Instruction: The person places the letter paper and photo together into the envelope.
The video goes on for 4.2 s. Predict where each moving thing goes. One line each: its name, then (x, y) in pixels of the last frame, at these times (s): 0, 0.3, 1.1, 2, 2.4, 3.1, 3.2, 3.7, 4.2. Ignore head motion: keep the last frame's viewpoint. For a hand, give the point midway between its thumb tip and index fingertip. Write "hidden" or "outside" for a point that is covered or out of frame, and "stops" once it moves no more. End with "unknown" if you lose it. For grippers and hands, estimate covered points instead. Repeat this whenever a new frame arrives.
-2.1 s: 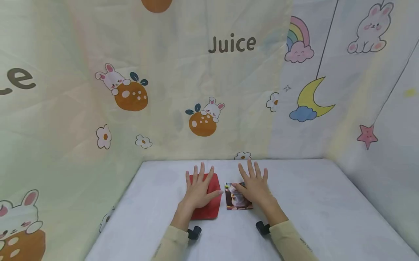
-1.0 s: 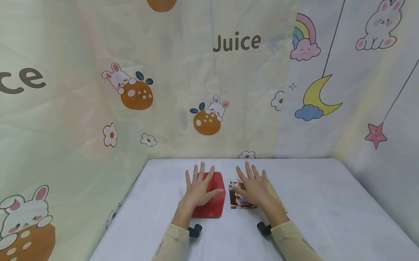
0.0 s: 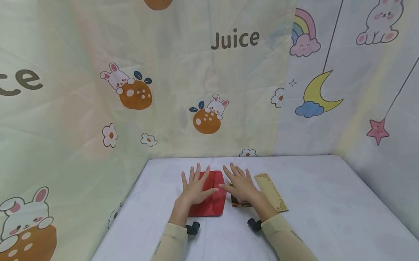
right hand: (223, 177) (221, 177) (220, 194) (220, 197) unknown

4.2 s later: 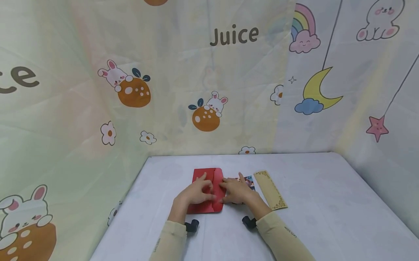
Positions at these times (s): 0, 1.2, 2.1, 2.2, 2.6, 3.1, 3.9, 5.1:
right hand: (220, 194) (221, 194) (227, 184) (228, 184) (232, 185) (234, 185) (235, 188) (245, 187)

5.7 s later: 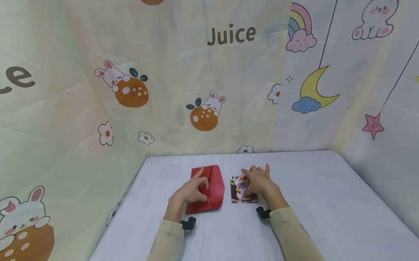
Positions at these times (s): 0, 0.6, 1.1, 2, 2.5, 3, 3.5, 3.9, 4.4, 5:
hamster photo: (244, 189) (243, 188) (242, 187) (242, 182) (242, 177) (240, 171) (236, 170) (232, 171) stops
right hand: (244, 184) (244, 184) (244, 182) (246, 175) (246, 171) (245, 167) (240, 167) (236, 167) stops

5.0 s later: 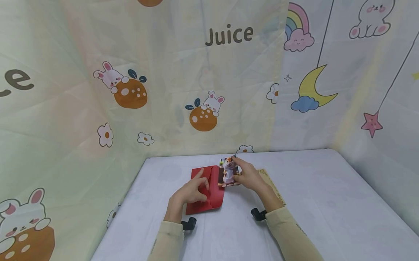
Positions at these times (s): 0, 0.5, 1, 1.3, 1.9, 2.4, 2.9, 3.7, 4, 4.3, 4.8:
hamster photo: (230, 172) (228, 174) (225, 178) (223, 179) (222, 181) (220, 183) (219, 184) (218, 184) (216, 185) stops
right hand: (234, 168) (232, 170) (228, 174) (227, 176) (226, 179) (224, 180) (223, 181) (221, 182) (219, 182) (217, 185) (217, 186)

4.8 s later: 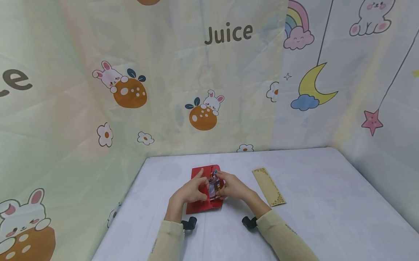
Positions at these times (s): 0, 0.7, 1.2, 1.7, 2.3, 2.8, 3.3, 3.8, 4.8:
right hand: (217, 185) (217, 185) (217, 186) (216, 186) (212, 192) (210, 195) (209, 198) (209, 198) (214, 184)

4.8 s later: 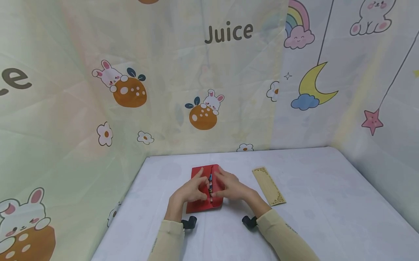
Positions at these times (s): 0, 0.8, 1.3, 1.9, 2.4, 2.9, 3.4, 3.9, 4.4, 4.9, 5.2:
right hand: (214, 184) (220, 178) (223, 176) (229, 173) (234, 172) (237, 171) (244, 171) (248, 171) (253, 171) unknown

